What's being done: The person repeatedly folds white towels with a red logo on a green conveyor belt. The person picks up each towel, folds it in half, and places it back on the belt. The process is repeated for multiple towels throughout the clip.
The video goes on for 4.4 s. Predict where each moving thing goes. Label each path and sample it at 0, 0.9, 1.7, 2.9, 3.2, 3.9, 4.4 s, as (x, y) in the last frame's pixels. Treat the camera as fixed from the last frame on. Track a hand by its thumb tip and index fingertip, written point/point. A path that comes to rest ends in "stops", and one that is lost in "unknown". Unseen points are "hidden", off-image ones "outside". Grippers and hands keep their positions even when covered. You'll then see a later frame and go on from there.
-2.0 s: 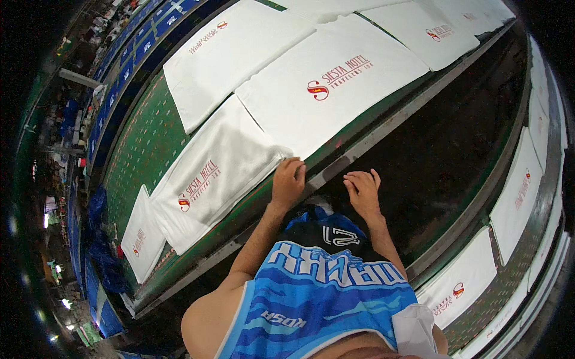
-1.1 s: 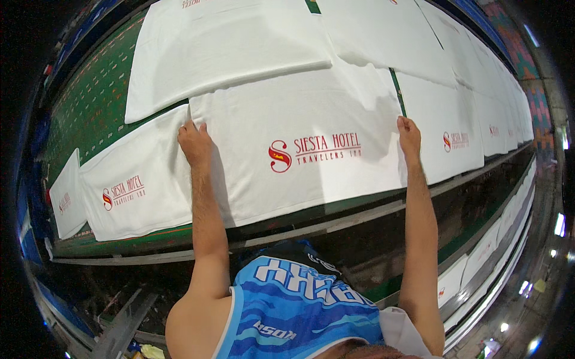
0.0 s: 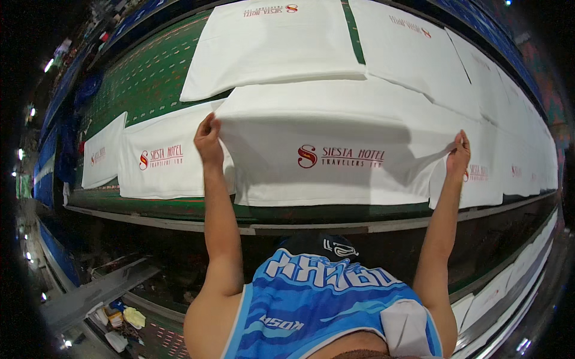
white towel with red logo: (328, 144) (341, 143) (345, 142) (400, 147) stops
left hand: (219, 117)/(215, 111) (229, 108)/(219, 102) (303, 148)/(292, 130) (450, 163)/(454, 164) (443, 145)/(440, 143) (459, 163)/(467, 157) (452, 130)/(459, 128)
right hand: (457, 134)/(460, 128) (431, 119)/(433, 117) (425, 192)/(430, 184) (466, 221)/(467, 218) (485, 188)/(484, 188) (480, 175)/(478, 174) (494, 152)/(494, 150)

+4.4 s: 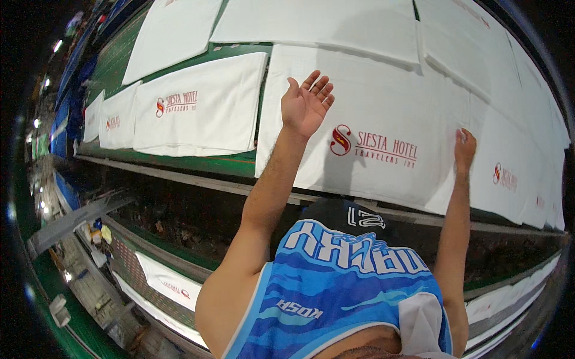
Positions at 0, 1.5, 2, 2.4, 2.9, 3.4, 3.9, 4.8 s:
white towel with red logo: (368, 130) (361, 127) (365, 121) (374, 121) (377, 140) (379, 177) (355, 124) (380, 130)
left hand: (289, 77)/(317, 73) (261, 79)/(259, 81) (268, 72)/(261, 69) (267, 67)/(267, 65) (222, 96)/(219, 89) (153, 105)/(148, 104) (282, 93)/(273, 83) (431, 192)/(434, 187)
right hand: (458, 130)/(462, 129) (447, 119)/(455, 122) (447, 109)/(453, 112) (462, 110)/(461, 107) (490, 158)/(492, 152) (533, 178)/(535, 171) (426, 133)/(436, 125) (450, 208)/(456, 200)

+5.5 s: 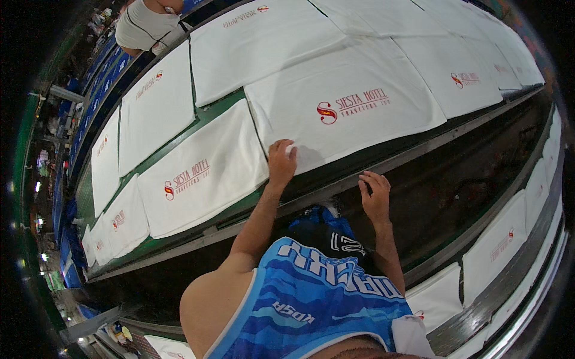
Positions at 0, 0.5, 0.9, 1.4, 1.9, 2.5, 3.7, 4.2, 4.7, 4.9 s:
white towel with red logo: (343, 103) (343, 103) (345, 108) (337, 114) (346, 98) (375, 90) (367, 100) stops
left hand: (294, 149)/(291, 141) (268, 119)/(253, 116) (251, 111)/(244, 114) (247, 112)/(241, 116) (232, 109)/(228, 109) (182, 120)/(177, 123) unknown
right hand: (361, 182)/(362, 176) (401, 106)/(403, 100) (401, 75)/(406, 69) (392, 66)/(397, 72) (418, 57)/(415, 60) (476, 50)/(470, 48) (438, 105)/(437, 105) (483, 128)/(481, 128) (490, 137)/(488, 137) (488, 123)/(487, 123)

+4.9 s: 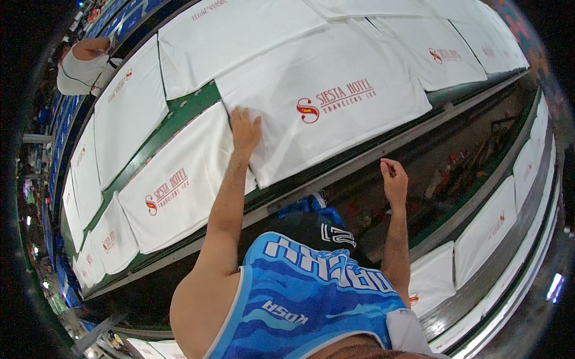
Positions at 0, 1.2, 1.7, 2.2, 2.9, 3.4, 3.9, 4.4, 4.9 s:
white towel with red logo: (321, 101) (322, 103) (322, 91) (365, 84) (320, 107) (325, 99) stops
left hand: (257, 117)/(245, 108) (222, 102)/(216, 105) (209, 114)/(207, 113) (146, 175)/(141, 168) (215, 104)/(205, 107) (244, 123)/(222, 123) (248, 167)/(236, 170) (247, 172)/(237, 173) (256, 181)/(238, 175)
right hand: (384, 163)/(384, 161) (384, 44)/(387, 49) (403, 39)/(399, 43) (476, 45)/(466, 41) (375, 49)/(380, 49) (405, 76)/(412, 75) (413, 97)/(422, 97) (428, 96)/(434, 99) (422, 105)/(428, 104)

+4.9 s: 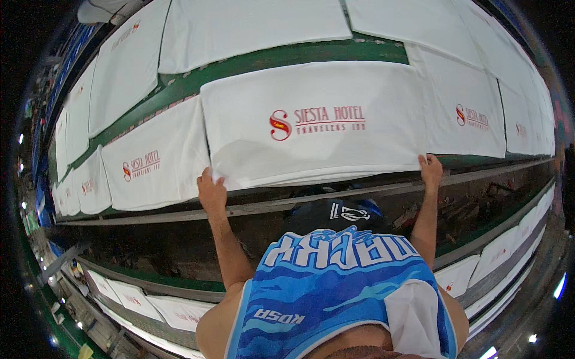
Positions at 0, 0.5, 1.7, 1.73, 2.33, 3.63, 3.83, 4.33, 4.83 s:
white towel with red logo: (313, 124) (382, 106) stops
white towel with red logo: (463, 103) (463, 103) (463, 103) (463, 103) (462, 109) (468, 106) (488, 116) (526, 162) (459, 115)
left hand: (221, 180)/(206, 170) (417, 180)/(421, 168) (514, 220)/(511, 224) (515, 217)/(513, 221) (404, 65)/(398, 64) (401, 67)/(398, 60) (422, 94)/(415, 82) (488, 136)/(475, 120) (411, 75)/(409, 67)
right hand: (420, 155)/(426, 155) (433, 155)/(424, 155) (496, 174)/(489, 185) (497, 171)/(490, 182) (498, 103)/(495, 104) (508, 105)/(506, 103) (522, 123)/(521, 119) (551, 141)/(548, 134) (495, 99)/(495, 97)

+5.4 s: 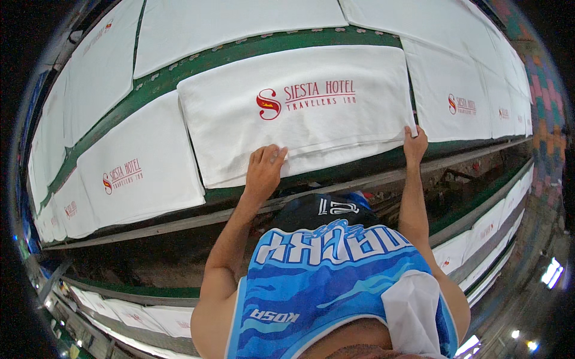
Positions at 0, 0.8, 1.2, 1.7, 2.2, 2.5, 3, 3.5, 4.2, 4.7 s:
white towel with red logo: (296, 112) (309, 101) (305, 98) (336, 91) stops
white towel with red logo: (449, 94) (449, 94) (449, 94) (449, 94) (449, 94) (449, 94) (449, 94) (448, 90) (437, 88) (452, 93)
left hand: (278, 162)/(284, 150) (308, 159)/(316, 148) (262, 170)/(267, 158) (306, 159)/(303, 155) (435, 157)/(435, 153) (449, 142)/(455, 129) (435, 95)/(432, 90) (383, 44)/(371, 42) (366, 39)/(353, 36) (383, 49)/(377, 41)
right hand: (406, 127)/(417, 126) (417, 118)/(416, 123) (411, 123)/(413, 125) (424, 126)/(427, 129) (468, 164)/(463, 164) (466, 162)/(462, 160) (487, 120)/(483, 120) (479, 76)/(478, 77) (469, 70)/(470, 73) (482, 80)/(478, 79)

